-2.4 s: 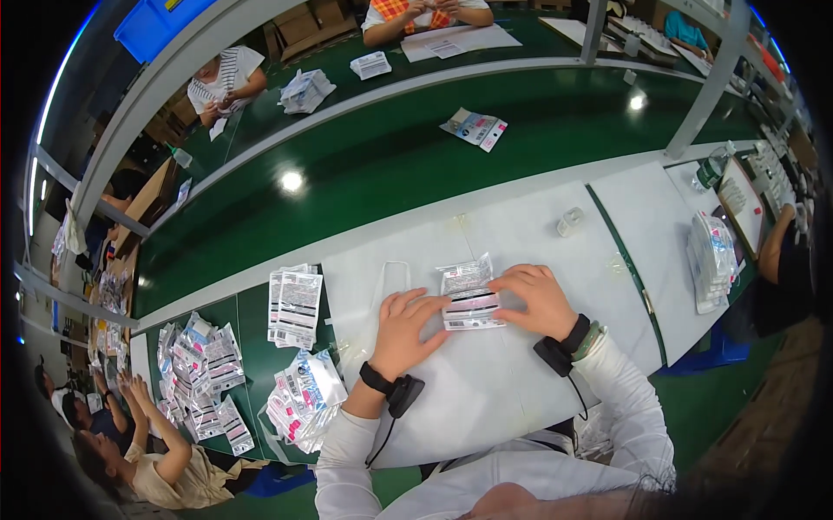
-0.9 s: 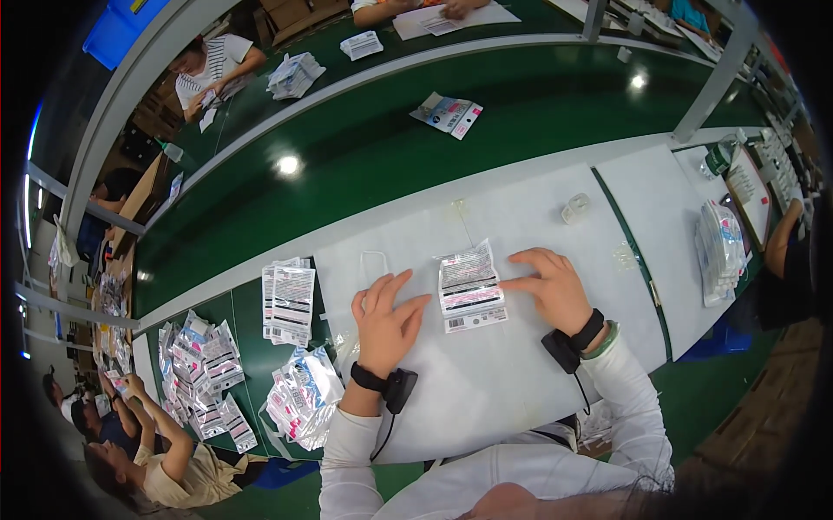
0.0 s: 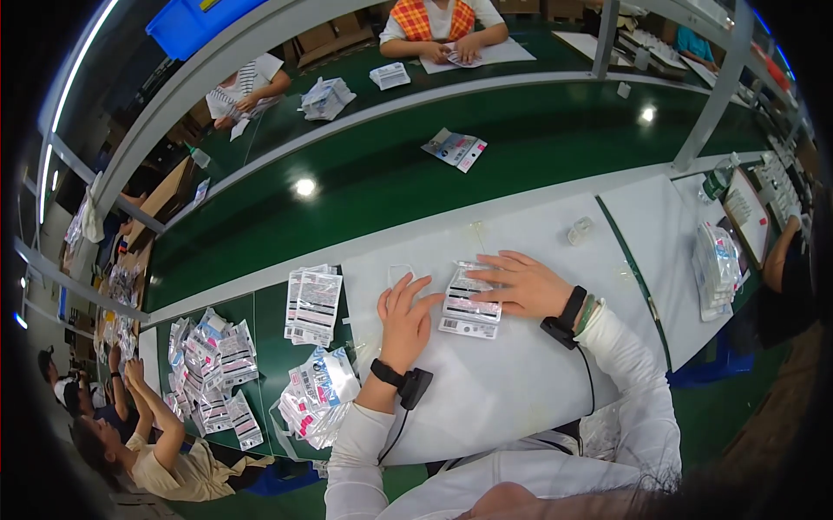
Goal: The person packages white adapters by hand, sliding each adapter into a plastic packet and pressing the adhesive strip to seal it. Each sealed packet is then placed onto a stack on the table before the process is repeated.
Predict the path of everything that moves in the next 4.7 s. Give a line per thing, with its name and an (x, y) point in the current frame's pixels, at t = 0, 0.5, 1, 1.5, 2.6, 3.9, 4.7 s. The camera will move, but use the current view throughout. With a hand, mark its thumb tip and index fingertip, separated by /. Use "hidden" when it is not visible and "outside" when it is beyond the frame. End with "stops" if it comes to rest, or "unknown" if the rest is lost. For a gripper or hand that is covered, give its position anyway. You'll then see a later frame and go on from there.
silver printed plastic packet: (472, 300) (485, 266) (486, 264) (490, 272) (480, 291) (479, 299) (479, 299)
left hand: (421, 313)/(440, 296) (468, 297)/(473, 282) (468, 299)/(472, 289) (470, 302)/(473, 289) (443, 288)/(452, 278) (456, 300)/(458, 295) (460, 304)/(452, 287)
right hand: (504, 293)/(477, 288) (511, 251)/(491, 253) (498, 265)/(481, 270) (504, 262)/(487, 267) (490, 285)/(486, 278) (493, 292)/(482, 274) (497, 295)/(498, 257)

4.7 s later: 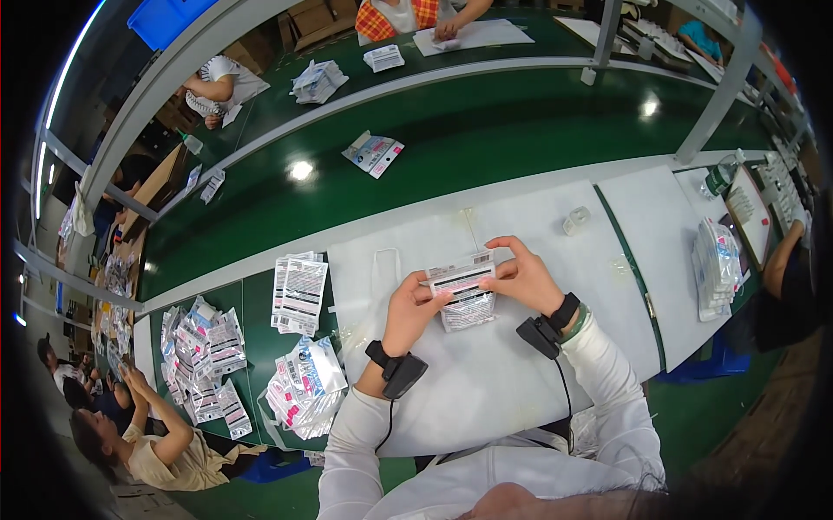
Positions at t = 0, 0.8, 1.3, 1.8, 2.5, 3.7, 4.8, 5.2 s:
silver printed plastic packet: (463, 292) (463, 288) (439, 222) (408, 161) stops
silver printed plastic packet: (302, 294) (302, 294) (302, 294) (302, 294) (302, 294) (302, 278) (495, 282) (493, 286)
left hand: (449, 294)/(441, 276) (439, 290)/(431, 273) (408, 265)/(414, 252) (415, 269)/(422, 262) (310, 383)/(298, 359) (323, 300)/(320, 281) (489, 339)/(498, 331) (477, 310)/(487, 296)
right hand: (487, 285)/(490, 245) (494, 279)/(493, 242) (478, 206)/(470, 203) (487, 255)/(486, 224) (494, 266)/(483, 251) (495, 264)/(483, 248) (503, 301)/(475, 269) (511, 326)/(473, 262)

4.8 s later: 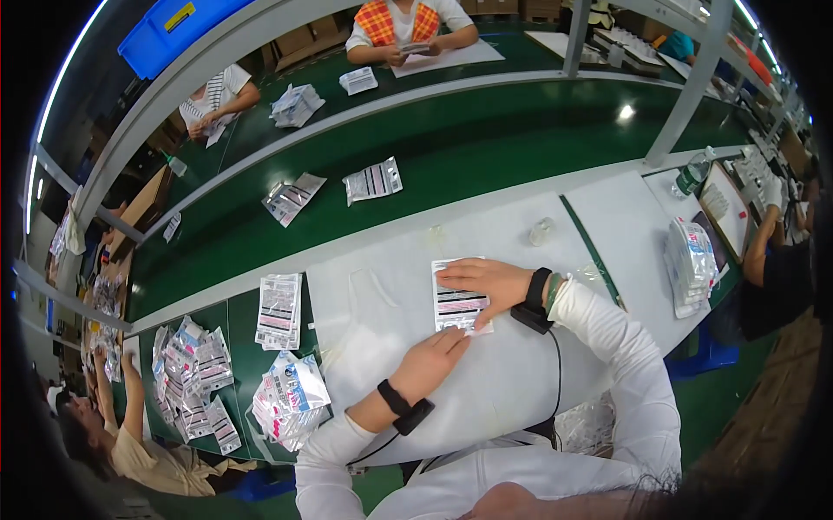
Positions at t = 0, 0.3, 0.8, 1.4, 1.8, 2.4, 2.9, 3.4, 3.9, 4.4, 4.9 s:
small white adapter: (540, 231) (540, 231) (536, 232) (473, 320) hidden hidden hidden hidden hidden hidden hidden
left hand: (460, 351)/(468, 342) (447, 324)/(455, 310) (450, 311)/(457, 298) (457, 304)/(461, 294) (467, 308)/(475, 293) (464, 279)/(463, 269) (442, 316)/(447, 295) (432, 339)/(442, 315) (438, 352)/(449, 325) (456, 343)/(462, 320) (459, 344)/(464, 321)
right hand: (472, 314)/(442, 285) (481, 337)/(440, 278) (547, 243)/(528, 227) (485, 334)/(473, 308) (479, 298)/(488, 279) (483, 298)/(480, 286) (488, 308)/(480, 293) (496, 312)/(482, 298) (465, 327)/(463, 318) (470, 330)/(472, 324) (480, 329)/(480, 322)

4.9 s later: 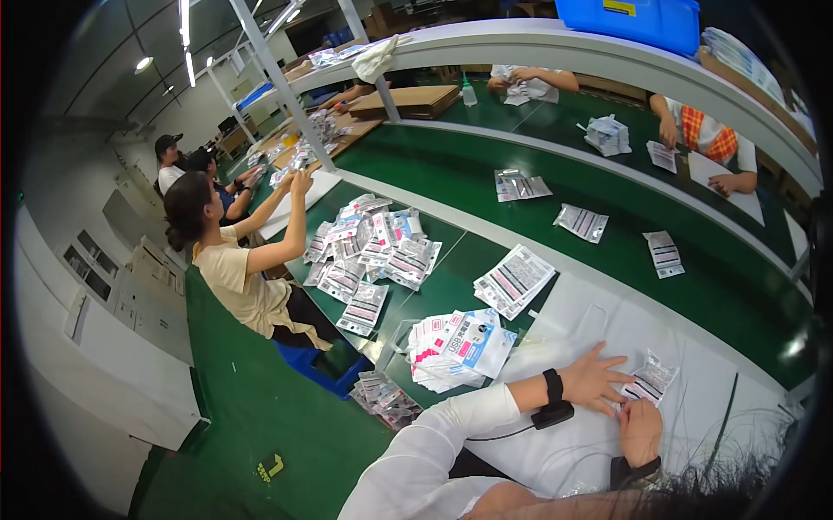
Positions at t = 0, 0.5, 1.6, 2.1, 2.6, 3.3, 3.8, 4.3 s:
silver printed plastic packet: (648, 382) (648, 385) (676, 387) (662, 382) (663, 382) (695, 323) (719, 299) (719, 299)
left hand: (606, 417)/(621, 405) (587, 397)/(612, 377) (597, 402)/(621, 382) (606, 402)/(625, 383) (607, 388)/(622, 381) (615, 367)/(621, 366) (522, 284)/(520, 265) (504, 287)/(502, 278)

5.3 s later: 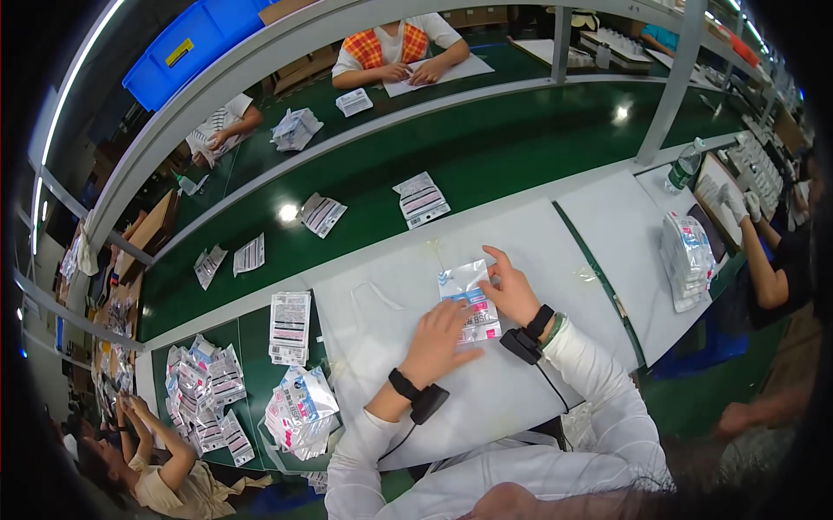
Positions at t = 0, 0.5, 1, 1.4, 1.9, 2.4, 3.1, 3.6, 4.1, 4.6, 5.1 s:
silver printed plastic packet: (469, 300) (448, 297) (457, 285) (464, 307) (457, 314) (454, 316) (461, 313) (464, 310) (467, 309) (470, 312) (464, 316)
left hand: (465, 333)/(464, 307) (436, 313)/(442, 296) (440, 315)/(445, 296) (452, 319)/(449, 293) (461, 324)/(456, 319) (444, 310)/(447, 285) (456, 307)/(459, 281) (460, 299)/(463, 275) (470, 297)/(467, 272) (472, 296)/(472, 268) (471, 304)/(478, 276)
right hand: (478, 284)/(482, 251) (477, 282)/(477, 247) (480, 276)/(478, 253) (479, 288)/(475, 255) (473, 317)/(470, 307) (453, 329)/(451, 319) (464, 326)/(462, 322) (464, 321)/(460, 317) (480, 323)/(475, 319) (485, 309)/(483, 304) (488, 322)/(486, 316)

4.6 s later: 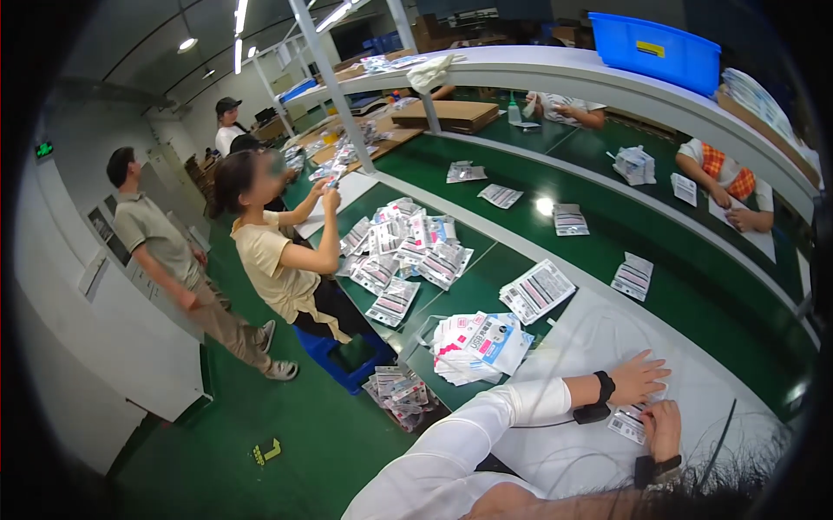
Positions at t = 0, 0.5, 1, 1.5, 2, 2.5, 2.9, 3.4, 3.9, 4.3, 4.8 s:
silver printed plastic packet: (638, 411) (633, 410) (629, 416) (631, 411) (631, 409) (631, 402) (629, 401) (637, 392) stops
left hand: (643, 404)/(662, 387) (639, 407)/(661, 395) (641, 411)/(663, 397) (642, 410)/(665, 395) (617, 420)/(638, 412) (623, 411)/(636, 408) (616, 405)/(631, 402) (616, 396)/(637, 394) stops
right hand: (645, 420)/(649, 414) (640, 429)/(644, 423) (641, 426)/(645, 423) (633, 442)/(640, 434) (626, 439)/(628, 432) (620, 436)/(618, 433) (615, 439)/(622, 424) (659, 393)/(662, 388) (649, 397)/(650, 392) stops

